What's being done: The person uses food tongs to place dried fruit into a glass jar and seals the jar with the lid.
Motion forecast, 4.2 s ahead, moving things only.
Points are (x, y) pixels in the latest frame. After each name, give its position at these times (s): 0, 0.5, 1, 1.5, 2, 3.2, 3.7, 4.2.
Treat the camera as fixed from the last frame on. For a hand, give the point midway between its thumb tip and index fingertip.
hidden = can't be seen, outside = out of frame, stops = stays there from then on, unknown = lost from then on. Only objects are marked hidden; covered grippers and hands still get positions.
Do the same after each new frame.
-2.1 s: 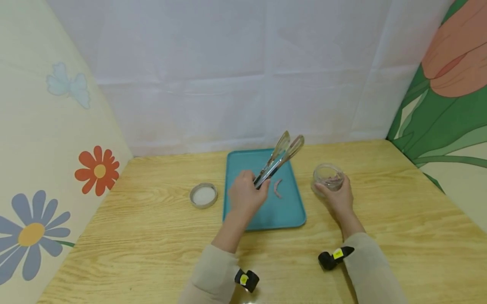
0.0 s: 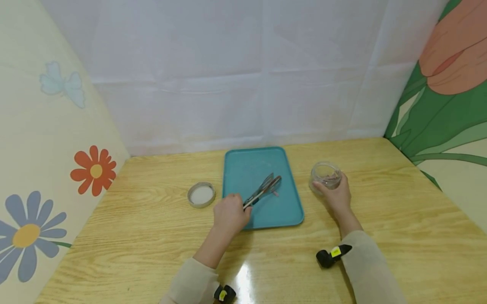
metal food tongs: (257, 195) (256, 195) (255, 195) (252, 195) (251, 188) (266, 165) (281, 164) (295, 168)
pink dried fruit strip: (274, 190) (276, 187) (274, 185) (272, 183) (271, 176) (291, 143) (309, 138) (323, 144)
left hand: (237, 209) (236, 209) (234, 209) (232, 208) (231, 204) (247, 182) (262, 180) (275, 184)

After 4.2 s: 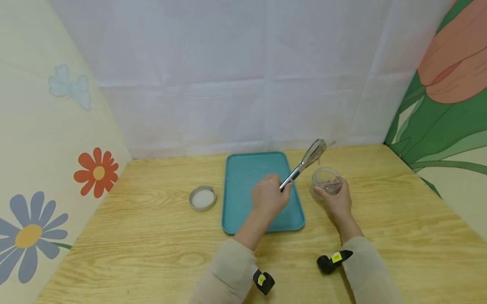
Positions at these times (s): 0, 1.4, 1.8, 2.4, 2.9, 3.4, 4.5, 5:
metal food tongs: (297, 172) (304, 185) (303, 185) (298, 184) (292, 179) (276, 171) (233, 160) (211, 159)
pink dried fruit strip: (324, 149) (327, 169) (327, 172) (327, 176) stops
left hand: (277, 188) (284, 198) (282, 198) (281, 197) (276, 192) (261, 186) (219, 174) (199, 174)

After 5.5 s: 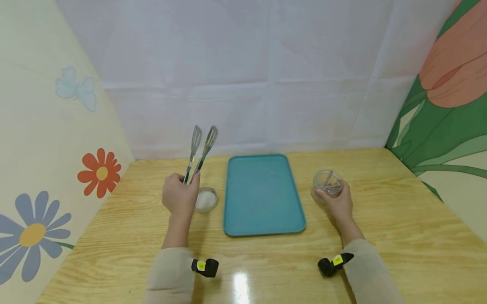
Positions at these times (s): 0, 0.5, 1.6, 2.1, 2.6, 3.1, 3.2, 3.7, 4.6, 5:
metal food tongs: (194, 164) (179, 169) (169, 188) (167, 195) (166, 198) (166, 199) stops
left hand: (183, 178) (167, 185) (155, 202) (153, 209) (153, 211) (152, 211) (152, 211) (161, 192) (195, 200) (196, 200)

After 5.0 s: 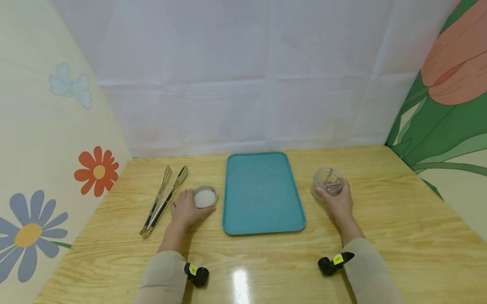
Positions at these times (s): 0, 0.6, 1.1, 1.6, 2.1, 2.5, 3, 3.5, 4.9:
pink dried fruit strip: (329, 176) (329, 176) (329, 176) (324, 166) (307, 160) (291, 159) (276, 163) (270, 167) hidden
clear glass jar: (328, 183) (328, 183) (329, 183) (322, 174) (307, 167) (292, 166) (277, 169) (270, 174) (266, 181)
round jar lid: (205, 198) (202, 198) (200, 196) (200, 189) (215, 173) (229, 169) (238, 169) (242, 170) (256, 163)
left hand: (195, 199) (194, 199) (191, 195) (191, 187) (206, 172) (219, 167) (230, 169) (234, 168) (252, 160)
right hand: (322, 183) (322, 183) (322, 181) (316, 172) (297, 165) (282, 165) (269, 168) (262, 172) (253, 179)

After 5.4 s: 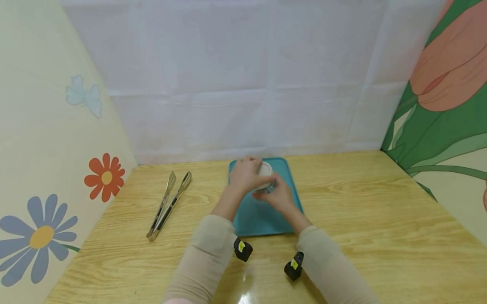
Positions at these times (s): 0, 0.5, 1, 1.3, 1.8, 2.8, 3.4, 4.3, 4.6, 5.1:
left hand: (261, 169) (263, 172) (264, 172) (265, 174) (267, 169) (266, 176) (269, 172) (266, 179) (265, 179) (260, 174)

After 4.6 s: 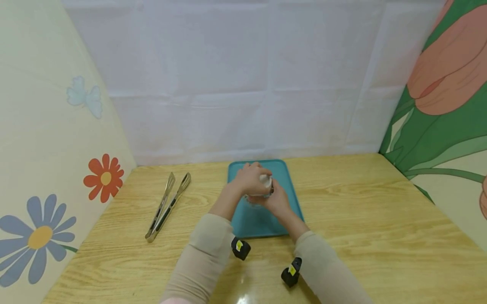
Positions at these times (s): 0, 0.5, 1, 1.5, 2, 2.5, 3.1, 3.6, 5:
clear glass jar: (264, 194) (266, 194) (265, 194) (264, 194) (266, 194) (267, 194) (266, 194) (264, 195) (276, 184)
round jar lid: (264, 180) (265, 177) (265, 179) (266, 179) (265, 181) (267, 179) (266, 180) (264, 181) (277, 173)
left hand: (264, 181) (259, 176) (259, 181) (261, 180) (262, 183) (266, 174) (261, 181) (262, 182) (239, 153)
right hand: (248, 185) (250, 187) (247, 186) (247, 184) (247, 186) (248, 187) (248, 185) (247, 187) (268, 178)

